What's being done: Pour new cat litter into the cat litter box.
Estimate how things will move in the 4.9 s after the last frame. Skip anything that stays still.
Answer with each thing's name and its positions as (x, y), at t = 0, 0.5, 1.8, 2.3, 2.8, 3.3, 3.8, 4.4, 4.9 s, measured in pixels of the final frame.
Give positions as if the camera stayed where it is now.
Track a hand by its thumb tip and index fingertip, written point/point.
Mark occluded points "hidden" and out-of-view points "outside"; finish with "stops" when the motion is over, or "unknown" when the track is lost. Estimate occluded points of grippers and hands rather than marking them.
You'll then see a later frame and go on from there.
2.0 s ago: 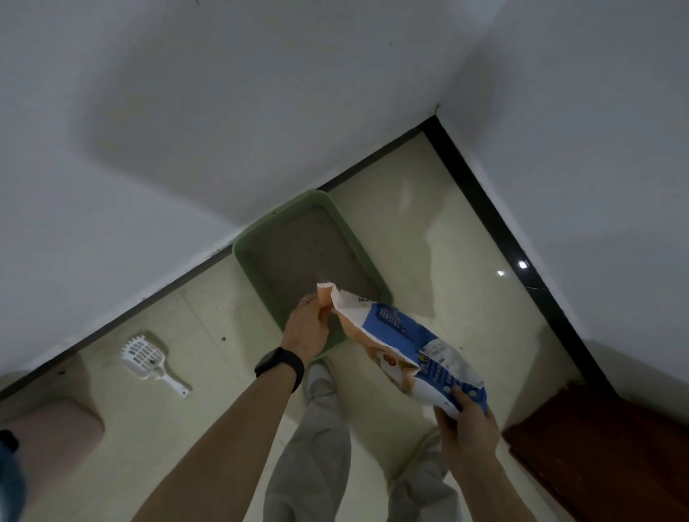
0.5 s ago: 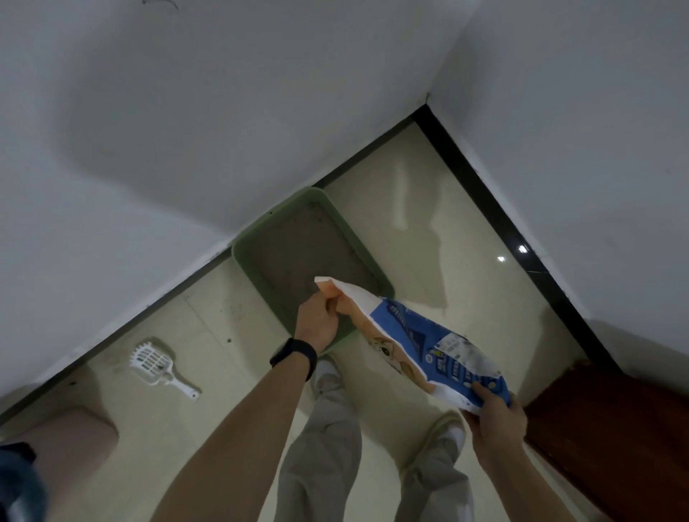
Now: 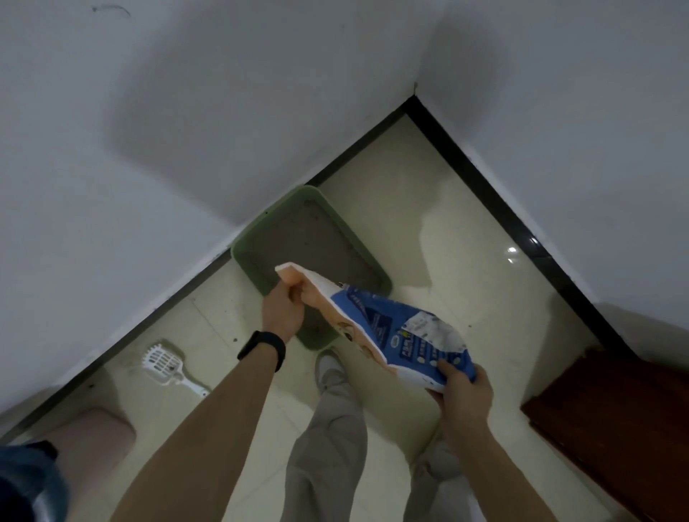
blue, white and orange cat litter bag: (385, 332) (419, 355) (437, 359) (448, 367) (440, 361) (440, 368) (429, 365) (433, 385) (432, 420)
left hand: (296, 287)/(300, 289) (343, 312)/(348, 316) (449, 394)/(444, 392) (418, 377)/(432, 342) (395, 363)/(393, 356) (377, 400)/(385, 398) (395, 389)/(391, 387) (459, 402)/(452, 419) (416, 446)/(425, 453)
right hand: (440, 361)/(448, 360) (473, 396)/(482, 393) (481, 402)/(465, 396) (496, 410)/(481, 393) (478, 402)/(478, 390) (483, 426)/(483, 418) (441, 398)/(444, 393) (460, 423)/(464, 439) (467, 419)/(469, 429)

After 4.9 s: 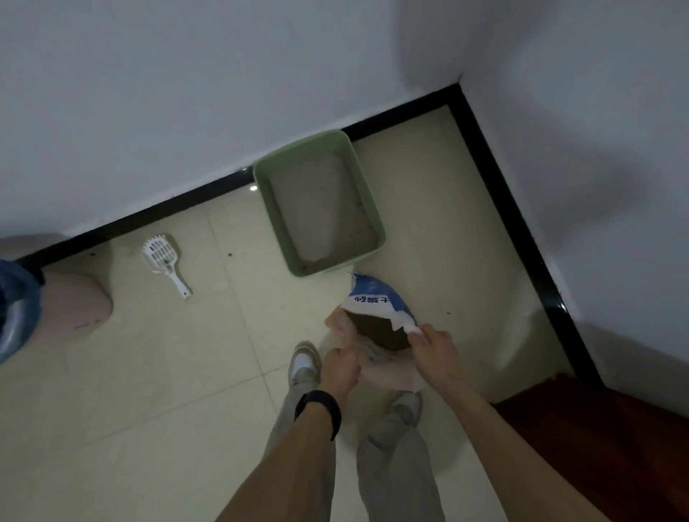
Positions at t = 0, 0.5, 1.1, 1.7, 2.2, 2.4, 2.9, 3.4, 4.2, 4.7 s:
blue, white and orange cat litter bag: (379, 328) outside hidden hidden hidden hidden outside outside outside outside
left hand: (357, 349)/(363, 359) outside outside unknown
right hand: (411, 334)/(411, 343) outside outside outside outside outside outside outside outside outside

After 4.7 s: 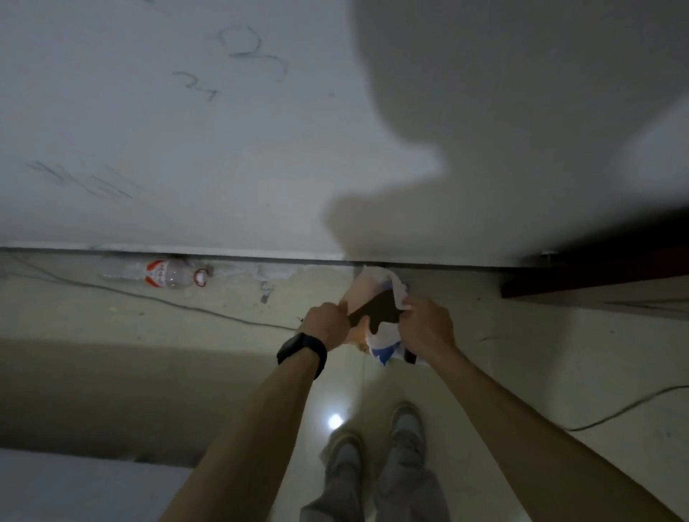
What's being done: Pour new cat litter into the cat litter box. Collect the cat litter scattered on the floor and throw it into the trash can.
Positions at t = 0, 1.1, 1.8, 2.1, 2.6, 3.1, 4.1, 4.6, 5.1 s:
blue, white and orange cat litter bag: (376, 314) (380, 286) hidden hidden hidden hidden hidden hidden hidden
left hand: (345, 307)/(335, 316) (377, 319)/(372, 301) unknown
right hand: (407, 315)/(408, 309) (462, 335)/(457, 296) unknown

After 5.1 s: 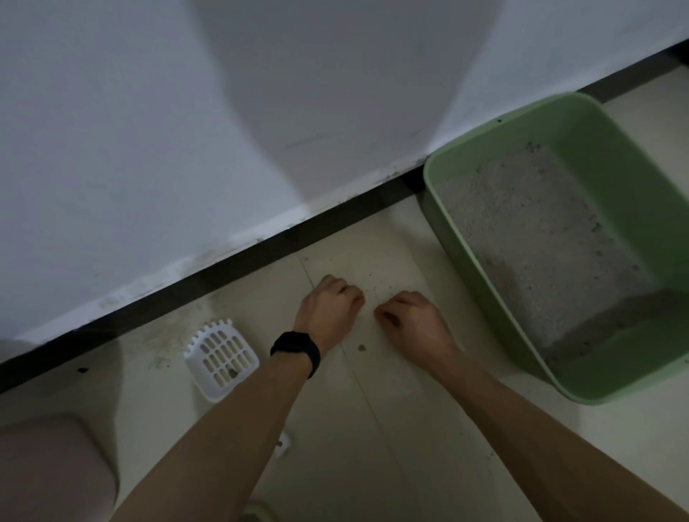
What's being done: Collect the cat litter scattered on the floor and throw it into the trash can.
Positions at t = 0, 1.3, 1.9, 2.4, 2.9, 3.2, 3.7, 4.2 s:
scattered cat litter granules: (372, 299) (342, 313) (365, 333) (362, 343) (359, 352) (433, 386) stops
left hand: (357, 301)/(354, 303) (328, 333)/(333, 307) (345, 300)/(334, 262) (377, 357)/(379, 314) (354, 317)/(350, 280) (381, 336)/(381, 295) (397, 329)/(401, 290) (406, 362)/(411, 319)
right hand: (381, 318)/(377, 314) (365, 305)/(357, 287) (391, 360)/(378, 327) (396, 354)/(392, 322) (378, 375)/(372, 338) (428, 358)/(454, 326) (444, 377)/(471, 347) (519, 413)/(562, 401)

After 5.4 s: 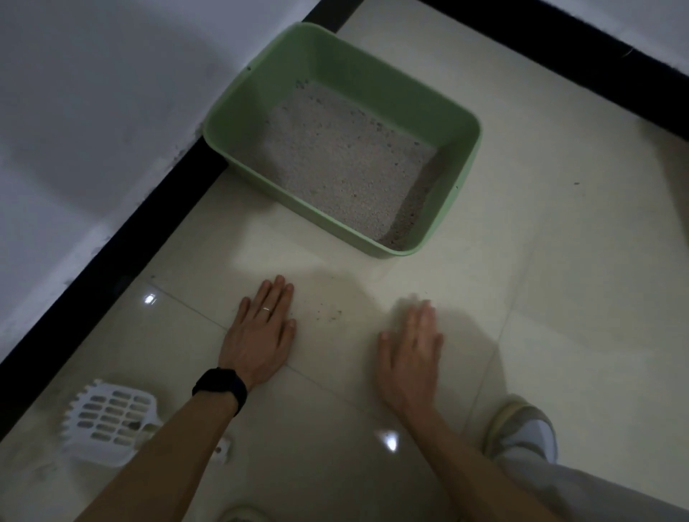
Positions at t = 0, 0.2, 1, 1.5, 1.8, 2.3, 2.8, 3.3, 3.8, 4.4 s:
scattered cat litter granules: (329, 314) (329, 314) (313, 313) (301, 313) (313, 316) (313, 316) (313, 316) (314, 316) (297, 315) (290, 328)
left hand: (290, 318)/(286, 284) (290, 319)/(285, 285) (289, 351)/(270, 307) (280, 316)/(251, 282) (295, 325)/(280, 287) (295, 329)/(280, 294) (294, 321)/(280, 285) (283, 327)/(273, 292) (279, 330)/(269, 296) (309, 341)/(287, 305)
right hand: (387, 334)/(416, 307) (367, 359)/(400, 331) (301, 333)/(327, 300) (315, 325)/(335, 289) (345, 307)/(364, 275) (314, 291)/(326, 261) (350, 322)/(367, 291) (327, 344)/(344, 310) (308, 330)/(328, 305) (305, 318)/(312, 290)

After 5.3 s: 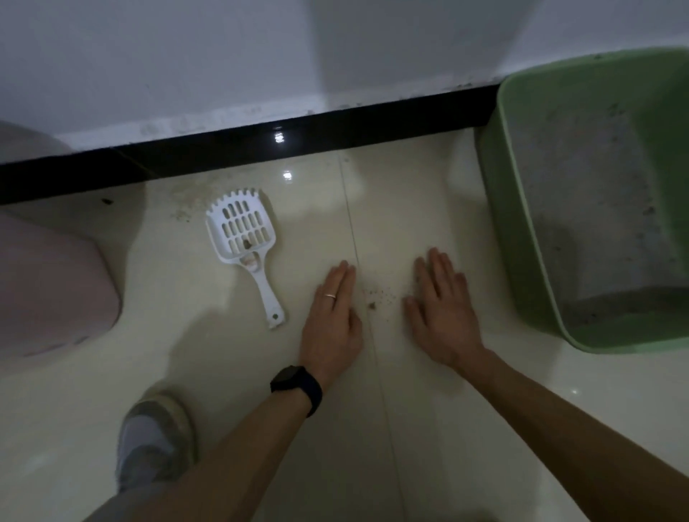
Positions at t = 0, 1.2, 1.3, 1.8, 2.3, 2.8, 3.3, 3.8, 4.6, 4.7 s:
scattered cat litter granules: (378, 299) (373, 302) (374, 308) (377, 340) (382, 321) (384, 319) (370, 321) (382, 324) (375, 314) (378, 317)
left hand: (349, 310)/(348, 267) (367, 317)/(354, 274) (379, 327)/(376, 286) (368, 338)/(369, 299) (379, 357)/(363, 296) (379, 319)/(381, 298) (331, 293)/(341, 283) (348, 282)/(366, 287) (386, 296)/(399, 303) (379, 293)/(392, 308)
right hand: (411, 297)/(424, 259) (380, 325)/(391, 287) (376, 306)/(381, 270) (385, 304)/(382, 271) (411, 334)/(429, 295) (387, 339)/(400, 302) (380, 338)/(376, 323) (418, 315)/(419, 314) (378, 309)/(371, 299) (390, 297)/(386, 293)

